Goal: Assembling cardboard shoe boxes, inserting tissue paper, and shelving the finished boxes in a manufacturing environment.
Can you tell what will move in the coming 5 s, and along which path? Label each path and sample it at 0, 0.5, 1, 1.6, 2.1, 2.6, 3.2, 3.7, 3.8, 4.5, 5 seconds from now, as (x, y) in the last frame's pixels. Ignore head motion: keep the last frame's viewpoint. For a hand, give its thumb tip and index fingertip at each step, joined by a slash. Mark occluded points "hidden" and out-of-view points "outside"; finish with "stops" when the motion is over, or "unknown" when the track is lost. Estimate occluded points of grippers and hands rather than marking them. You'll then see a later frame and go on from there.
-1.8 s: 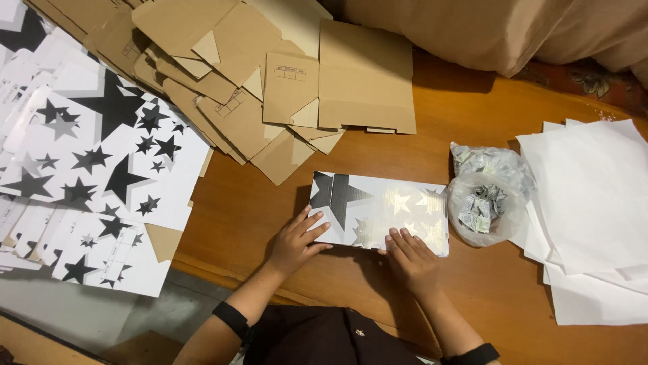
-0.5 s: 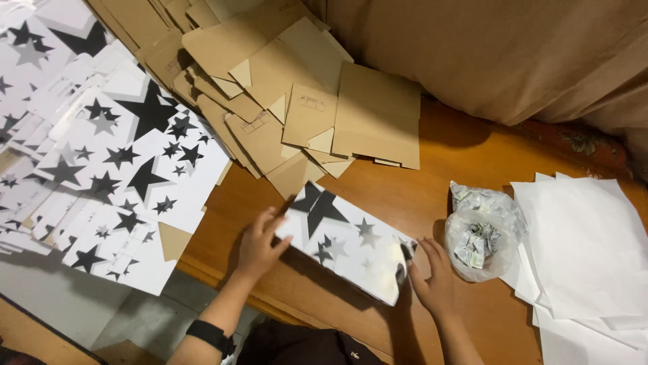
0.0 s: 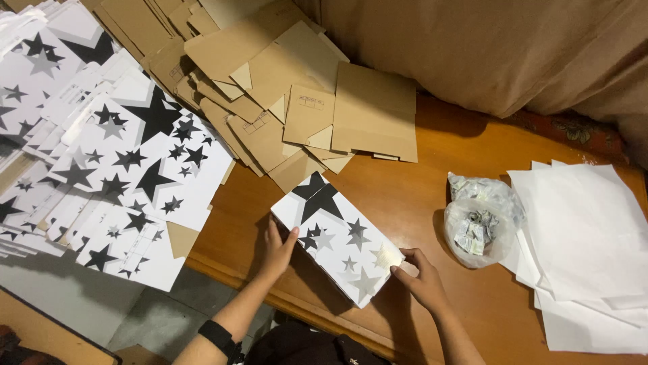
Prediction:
star-patterned shoe box: (337, 238) (334, 255) (339, 288) (241, 361) outside hidden hidden hidden hidden hidden hidden
left hand: (295, 230)/(271, 215) (303, 259)/(299, 253) (319, 333)/(296, 293) outside outside unknown
right hand: (394, 269)/(400, 251) (377, 305)/(381, 272) outside/(393, 317) (362, 362)/(369, 351) unknown

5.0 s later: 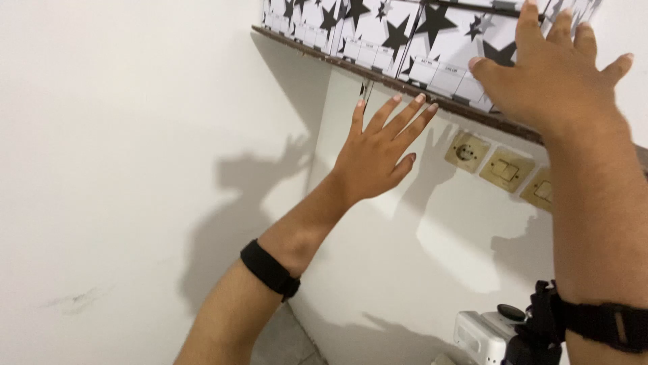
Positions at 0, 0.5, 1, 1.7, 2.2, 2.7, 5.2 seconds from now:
left hand: (410, 155)/(428, 106) (448, 212)/(439, 211) outside unknown
right hand: (482, 69)/(530, 4) (498, 199)/(526, 134) outside unknown

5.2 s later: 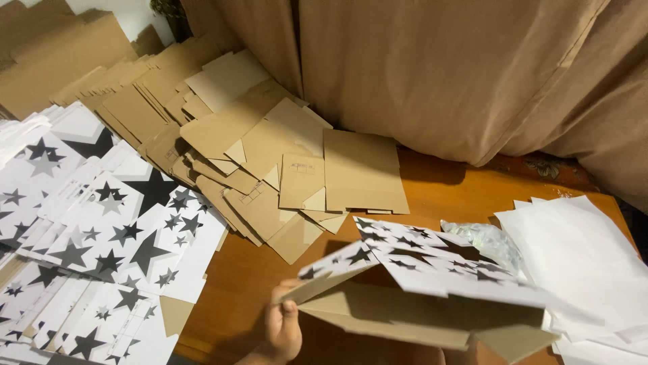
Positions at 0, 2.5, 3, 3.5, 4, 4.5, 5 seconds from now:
star-patterned foldable shoe box: (415, 289) (368, 317) (349, 336) (354, 320) (352, 292) (353, 297) (347, 297)
left hand: (285, 298)/(297, 290) (280, 292)/(292, 290) (281, 269)/(295, 280) (294, 262)/(311, 272) (268, 245)/(295, 238) (285, 280)/(297, 240) (343, 316)/(349, 285)

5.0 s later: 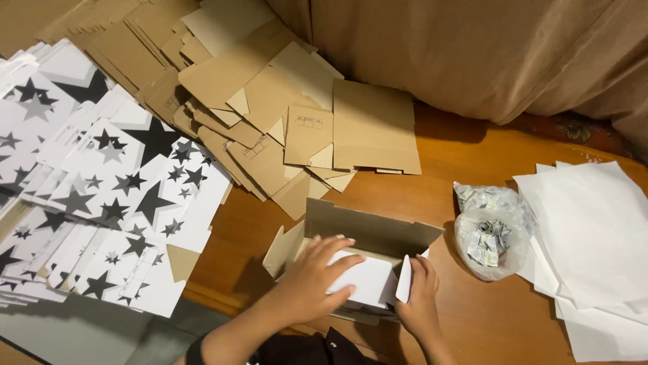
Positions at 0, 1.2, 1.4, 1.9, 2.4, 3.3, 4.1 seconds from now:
star-patterned foldable shoe box: (352, 266) (362, 272) (363, 271) (364, 286) (356, 283) stops
left hand: (348, 285)/(356, 254) (364, 265)/(379, 216) (354, 264)/(365, 217) (343, 295)/(349, 276) (336, 288)/(346, 262) (336, 288)/(340, 265) (281, 244)/(257, 222)
right hand: (399, 289)/(409, 260) (427, 304)/(435, 271) (433, 307)/(436, 287) (433, 300)/(436, 286) (426, 298)/(432, 263) (393, 301)/(388, 277) (407, 290)/(406, 266)

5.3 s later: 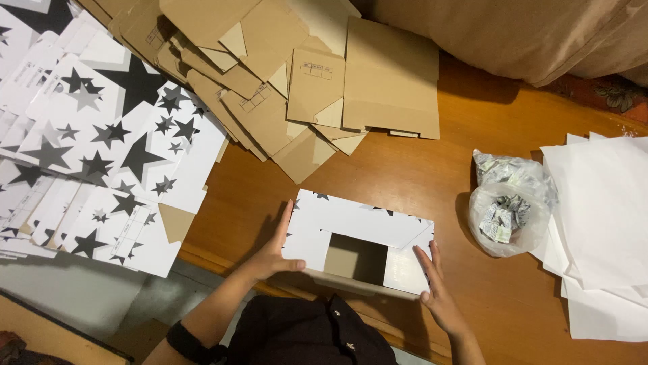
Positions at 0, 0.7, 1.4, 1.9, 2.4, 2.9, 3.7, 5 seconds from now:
star-patterned foldable shoe box: (358, 245) (364, 243) (365, 243) (366, 237) (365, 231) (353, 201) (398, 237) (398, 230)
left hand: (305, 266)/(290, 203) (315, 254)/(290, 205) (316, 254)/(294, 203) (311, 229)/(300, 198) (302, 233)/(289, 205) (347, 262)/(338, 213) (347, 265)/(351, 239) (370, 275)/(362, 264)
right hand: (426, 297)/(417, 251) (416, 275)/(417, 250) (414, 275)/(416, 247) (420, 266)/(422, 244) (420, 266)/(424, 244) (432, 266)/(443, 244) (463, 266)/(483, 255) (398, 297)/(404, 294)

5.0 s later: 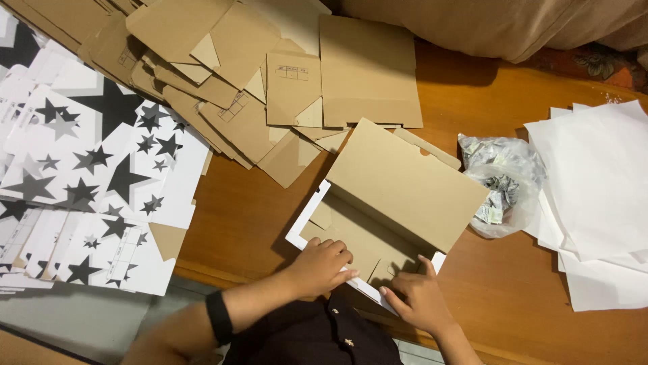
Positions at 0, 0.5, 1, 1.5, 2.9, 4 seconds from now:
star-patterned foldable shoe box: (377, 223) (381, 232) (387, 234) (380, 235) (371, 229) (372, 240)
white tissue paper sheet: (591, 177) (591, 177) (591, 177) (591, 177) (626, 186) (351, 316)
left hand: (352, 271)/(345, 261) (318, 276)/(307, 264) (354, 279)/(345, 255) (368, 282)/(349, 254) (366, 305)/(371, 270) (349, 297)/(362, 300)
right hand: (383, 289)/(390, 286) (393, 299)/(414, 305) (388, 286)/(394, 261) (370, 295)/(381, 261) (598, 254)/(604, 249) outside

